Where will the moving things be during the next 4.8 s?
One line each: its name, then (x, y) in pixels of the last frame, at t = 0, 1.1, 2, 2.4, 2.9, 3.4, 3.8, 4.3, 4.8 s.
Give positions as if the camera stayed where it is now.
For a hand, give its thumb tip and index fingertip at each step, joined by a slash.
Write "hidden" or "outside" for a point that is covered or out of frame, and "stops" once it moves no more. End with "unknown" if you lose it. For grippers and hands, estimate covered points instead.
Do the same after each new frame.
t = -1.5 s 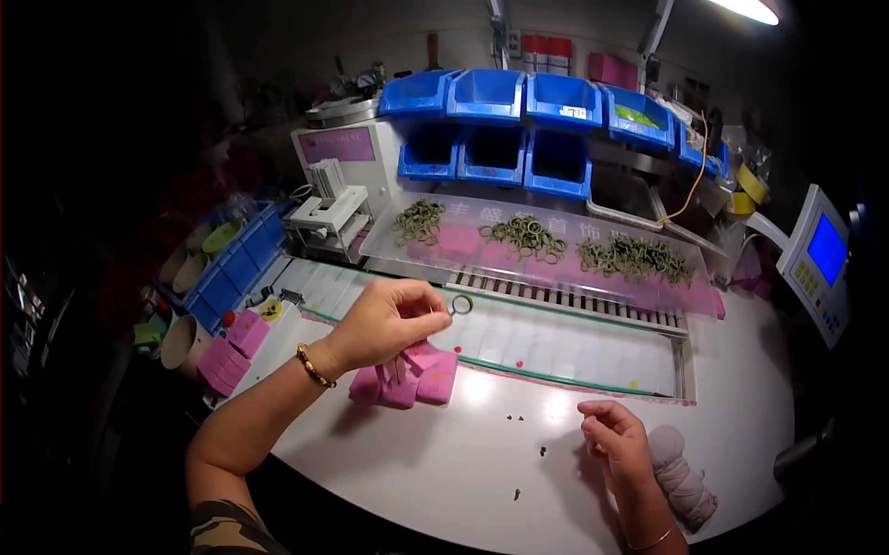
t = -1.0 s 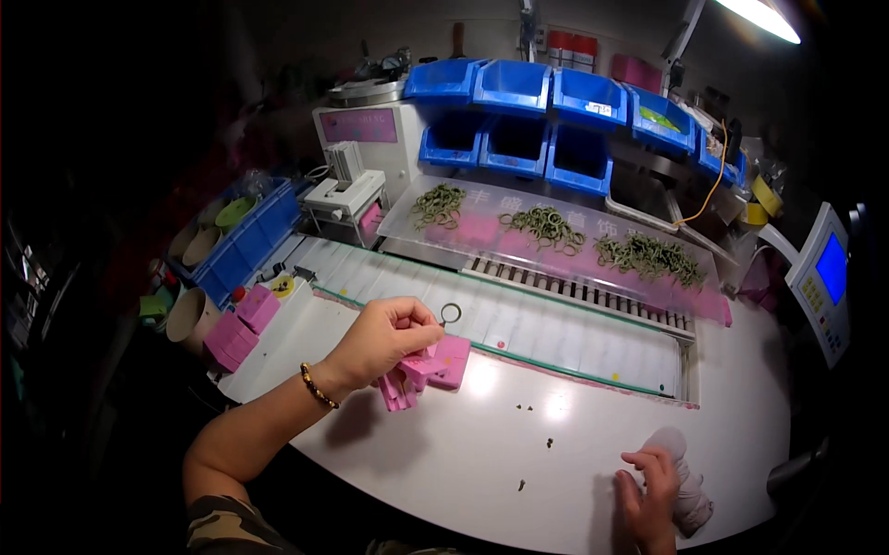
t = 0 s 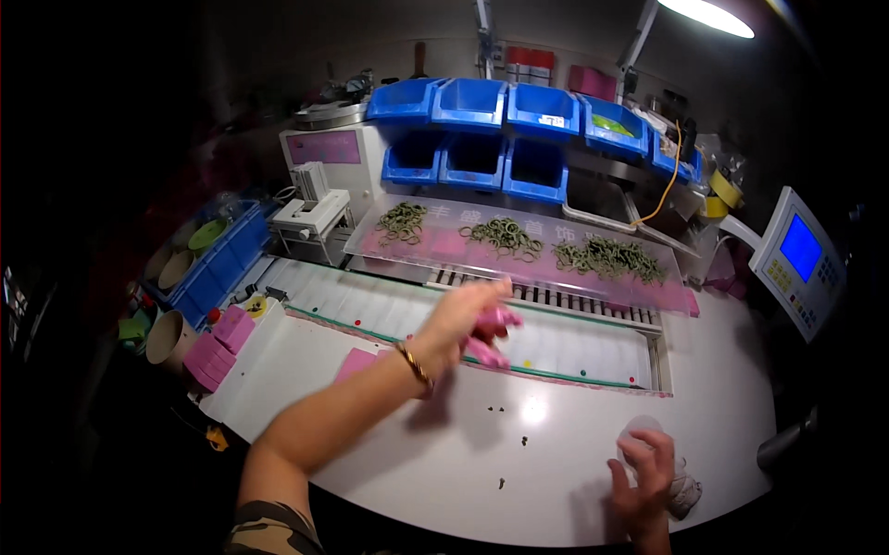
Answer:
pink rubber mold: (490, 337) (522, 414) (525, 460) (518, 451) (500, 406) (483, 387) (546, 433) (557, 443) (523, 421)
gray cloth powder bag: (667, 472) (667, 472) (617, 433) (579, 444) (578, 454) (609, 441) (640, 439) stops
left hand: (509, 281)/(507, 298) (516, 351)/(554, 394) (536, 397)/(555, 424) (514, 379)/(543, 389) (477, 370)/(505, 344) (446, 355)/(484, 321) (557, 454)/(547, 395) (569, 423)/(558, 404) (509, 369)/(536, 398)
right hand: (616, 466)/(625, 446) (606, 457)/(607, 421) (590, 438)/(569, 401) (564, 455)/(544, 420) (566, 467)/(541, 433) (588, 453)/(575, 421) (564, 444)/(549, 418) (568, 429)/(560, 400) (586, 435)/(623, 372)

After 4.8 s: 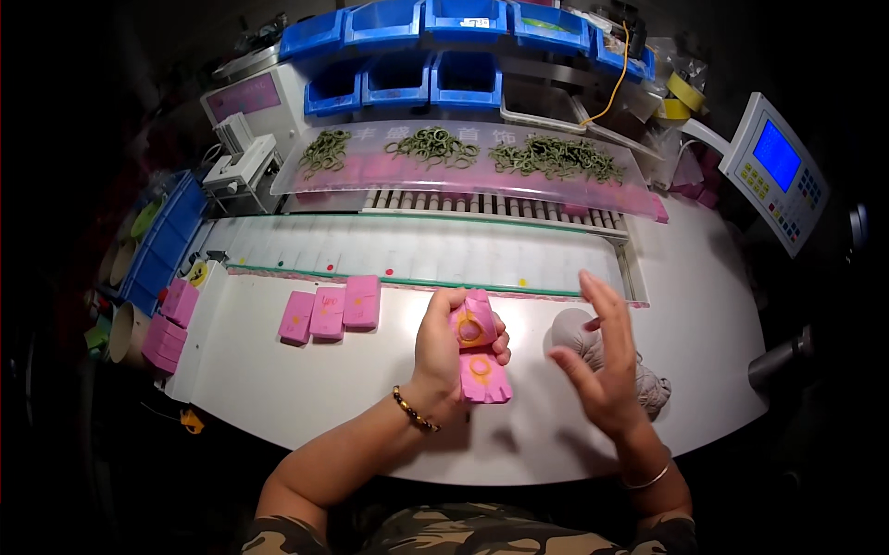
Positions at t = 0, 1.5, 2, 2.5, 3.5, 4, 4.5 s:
pink rubber mold: (479, 348) (486, 322) (529, 346) (500, 347) (443, 333) (440, 339) (437, 330)
left hand: (455, 290)/(490, 320) (443, 273)/(501, 290) (520, 358)/(517, 334) (495, 313)/(500, 323) (444, 360)/(437, 332) (438, 372)/(434, 338) (435, 357)/(424, 317)
right hand: (553, 359)/(587, 282) (579, 354)/(580, 296) (532, 363)/(545, 333) (592, 303)/(582, 288) (767, 227)/(770, 219) (764, 237)/(763, 225) (772, 232)/(774, 221)

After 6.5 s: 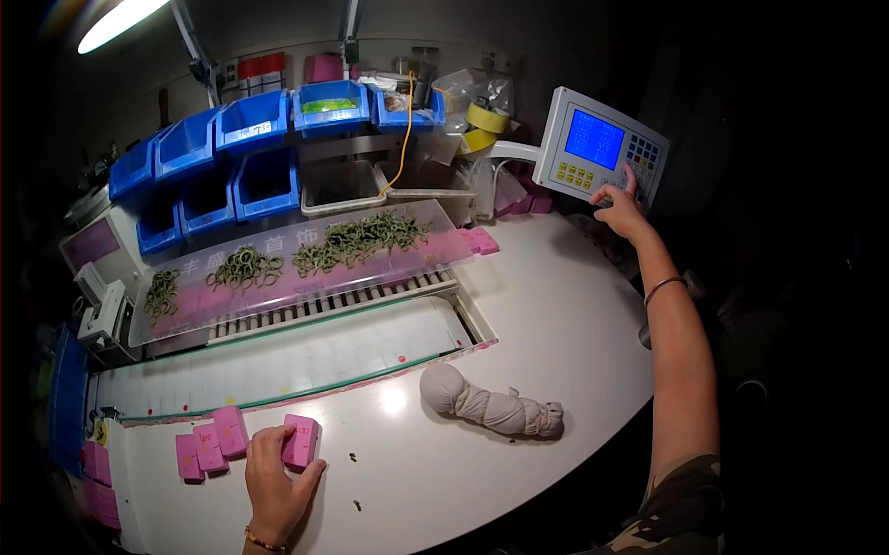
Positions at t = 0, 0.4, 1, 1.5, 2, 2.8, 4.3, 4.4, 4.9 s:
pink rubber mold: hidden hidden (296, 442) (297, 442) (298, 441) (185, 386) (129, 387) stops
pink rubber mold: (231, 430) (231, 430) (231, 430) (231, 430) (231, 430) (231, 430) (338, 411) (335, 403) (356, 442)
green wax ring: hidden hidden hidden hidden hidden hidden (359, 409) (357, 398) (342, 426)
right hand: (600, 216)/(598, 203) (597, 220)/(596, 204) (599, 220)/(597, 204) (599, 221)/(596, 205) (598, 222)/(597, 207) (476, 396)/(466, 374) (370, 418)/(350, 371) (367, 405)/(354, 355) (361, 436)/(335, 403)

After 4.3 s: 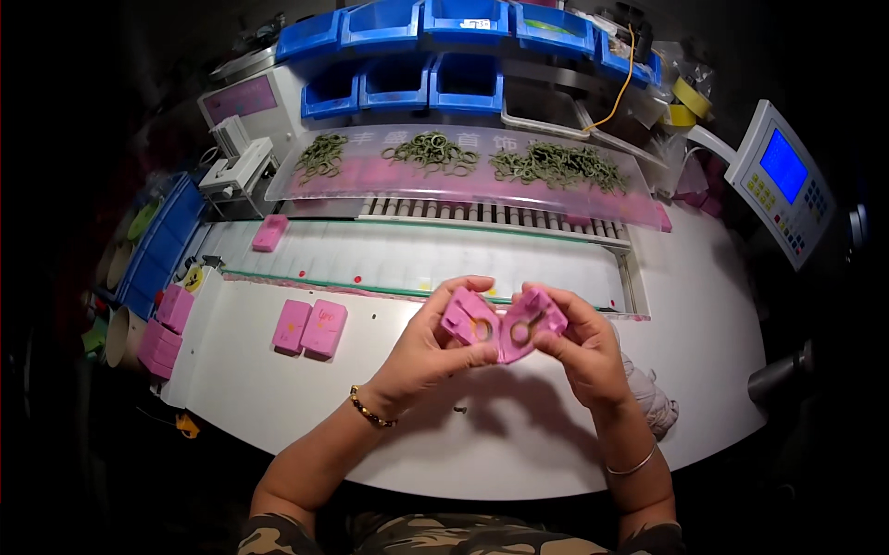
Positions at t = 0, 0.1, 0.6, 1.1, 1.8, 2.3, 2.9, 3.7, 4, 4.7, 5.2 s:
pink rubber mold: (501, 326) (501, 317) (510, 366) (463, 379) (458, 358) (476, 405) (471, 399) (485, 385) (478, 378) (471, 376) (476, 404)
green wax ring: (521, 332) (525, 320) (495, 344) (466, 365) (495, 339) (502, 329) (488, 322) (510, 339) (502, 333) (508, 344) (516, 336)
left hand: (498, 357)/(490, 284) (496, 344)/(483, 285) (493, 332)/(504, 329) (457, 311)/(468, 339) (432, 287)/(456, 315) (497, 338)/(510, 357) (488, 336)/(499, 341) (491, 349)/(495, 343) (483, 343)/(487, 335) (495, 359)/(490, 350) (498, 353)/(499, 354)
right hand: (530, 345)/(526, 289) (534, 330)/(536, 274) (512, 361)/(503, 317) (488, 368)/(494, 316) (510, 351)/(517, 341) (521, 354)/(518, 349) (514, 358)/(521, 350) (508, 360)/(516, 352) (506, 367)/(511, 341) (503, 360)/(505, 332) (522, 347)/(509, 321)

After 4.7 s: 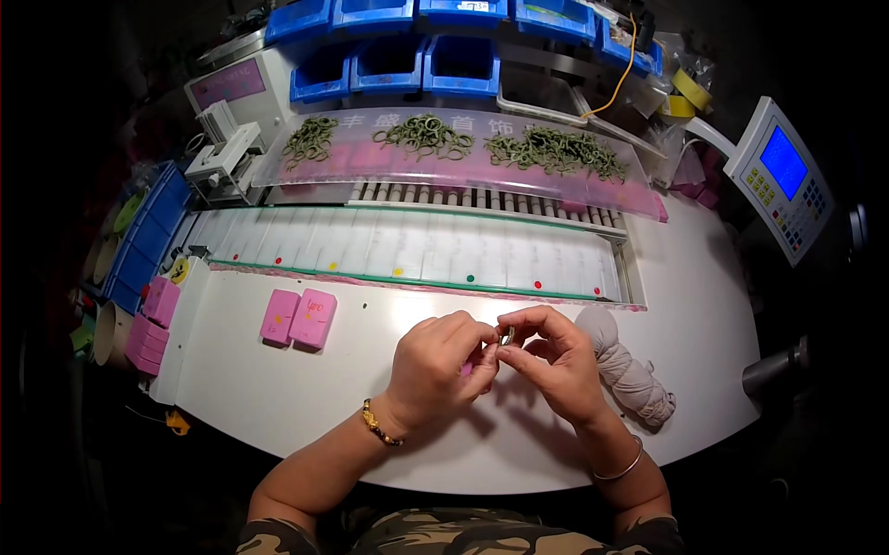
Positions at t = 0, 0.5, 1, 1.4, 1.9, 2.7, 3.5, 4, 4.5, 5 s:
pink rubber mold: (468, 369) (473, 398) (464, 393) (467, 393) (449, 380) (497, 331) (460, 349) (473, 366) (459, 365) (448, 362)
gray cloth powder bag: (625, 369) (625, 369) (625, 369) (625, 369) (625, 369) (625, 369) (625, 369) (630, 341) (600, 333) (556, 347)
green wax ring: (506, 336) (514, 327) (500, 315) (497, 316) (492, 311) hidden hidden hidden hidden hidden
left hand: (492, 351)/(488, 342) (496, 344)/(496, 346) (487, 333)/(488, 342) (487, 334)/(485, 344) (475, 326)/(467, 332) (495, 257)/(497, 287) (445, 279)/(496, 326) (464, 308)/(511, 328) (446, 306)/(488, 319) (428, 298)/(477, 322)
right hand: (501, 352)/(503, 323) (521, 339)/(507, 312) (526, 321)/(506, 299) (524, 321)/(505, 304) (525, 319)/(507, 301) (486, 372)/(482, 335) (571, 380)/(559, 343) (596, 356)/(590, 315) (568, 349)/(547, 303) (547, 361)/(509, 313)

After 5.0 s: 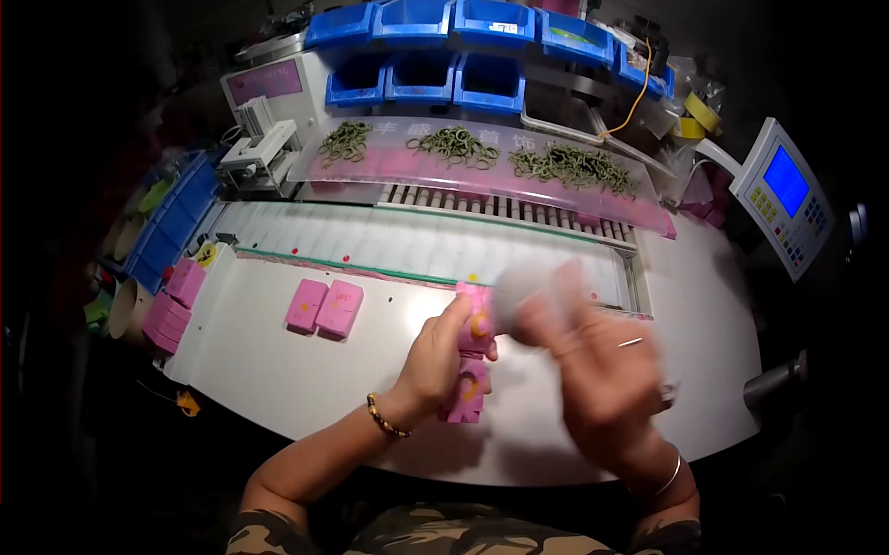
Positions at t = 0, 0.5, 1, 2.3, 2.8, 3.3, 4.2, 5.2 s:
pink rubber mold: (469, 352) (456, 306) (407, 329) (518, 316) (392, 226) (343, 208) stops
pink rubber mold: (339, 308) (339, 308) (339, 308) (339, 308) (339, 308) (339, 308) (524, 330) (479, 357)
gray cloth powder bag: (572, 333) (521, 394) (546, 395) (630, 382) stops
left hand: (455, 291)/(497, 318) (436, 290)/(473, 266) (405, 291)/(428, 254) (495, 351)/(477, 317) (398, 252)/(387, 236) (354, 254)/(327, 242) (513, 364)/(508, 306) (471, 297)/(487, 317)
right hand: (563, 350)/(532, 300) (517, 412)/(476, 381) (537, 413)/(502, 380) (524, 331)/(555, 328) (519, 336)/(539, 290) (523, 338)/(537, 300) (529, 354)/(536, 299) (490, 365)/(525, 277)

